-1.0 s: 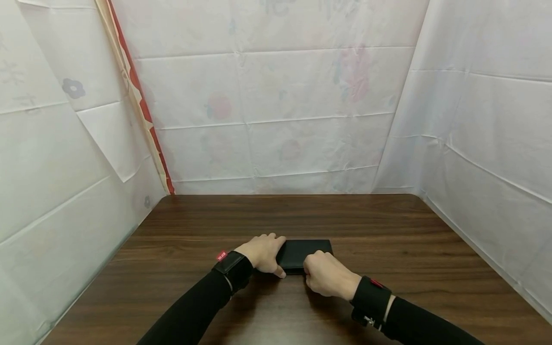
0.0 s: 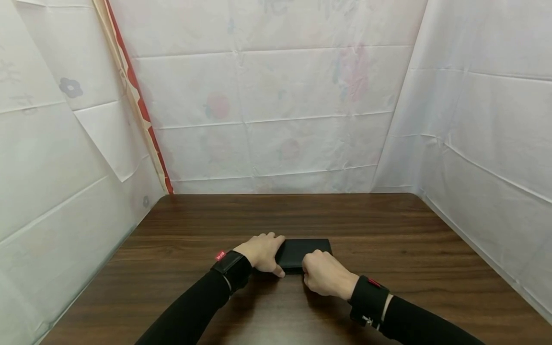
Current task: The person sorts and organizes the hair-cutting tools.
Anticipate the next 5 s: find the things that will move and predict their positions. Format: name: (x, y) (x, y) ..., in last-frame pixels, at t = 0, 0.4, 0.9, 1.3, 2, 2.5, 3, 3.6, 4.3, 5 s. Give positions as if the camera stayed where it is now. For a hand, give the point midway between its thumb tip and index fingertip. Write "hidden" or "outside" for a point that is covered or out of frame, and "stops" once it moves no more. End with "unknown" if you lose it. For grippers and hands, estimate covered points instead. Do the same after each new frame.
right hand: (301, 280) (301, 280) (299, 280) (298, 280) (299, 280) (297, 280) (297, 281) (287, 280) (285, 267) (300, 254)

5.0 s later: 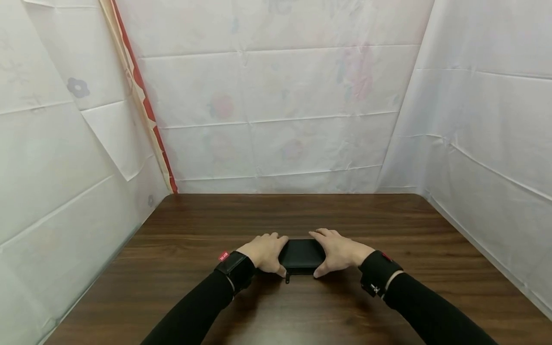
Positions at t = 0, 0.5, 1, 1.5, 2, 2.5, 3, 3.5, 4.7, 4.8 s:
left hand: (281, 257) (281, 256) (281, 257) (286, 268) (284, 273) (281, 277) (279, 277) (278, 278) (271, 278) (272, 278)

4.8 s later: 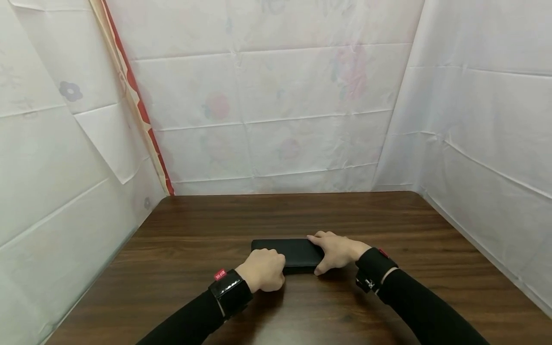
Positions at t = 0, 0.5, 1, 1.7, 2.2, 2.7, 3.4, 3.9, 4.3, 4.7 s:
left hand: (269, 278) (269, 278) (268, 279) (268, 279) (264, 279) (262, 278) (259, 278) (258, 279) stops

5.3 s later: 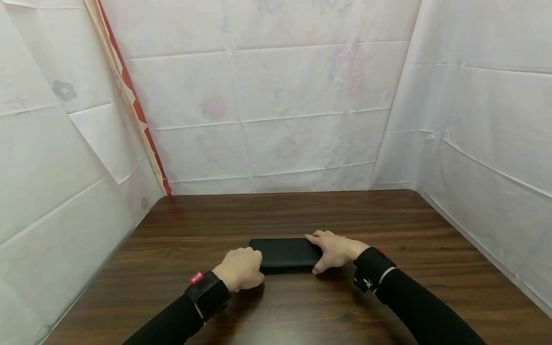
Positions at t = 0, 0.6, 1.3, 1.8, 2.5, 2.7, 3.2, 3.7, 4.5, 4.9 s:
left hand: (251, 278) (248, 278) (246, 277) (243, 277) (239, 277) (237, 275) (235, 273) (235, 271) (235, 266) (234, 264)

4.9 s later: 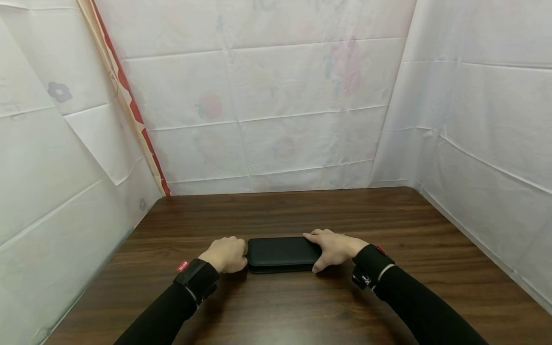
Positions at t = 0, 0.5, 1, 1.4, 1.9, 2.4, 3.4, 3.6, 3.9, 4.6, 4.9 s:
left hand: (232, 263) (233, 262) (232, 261) (234, 259) (235, 257) (236, 255) (236, 249) stops

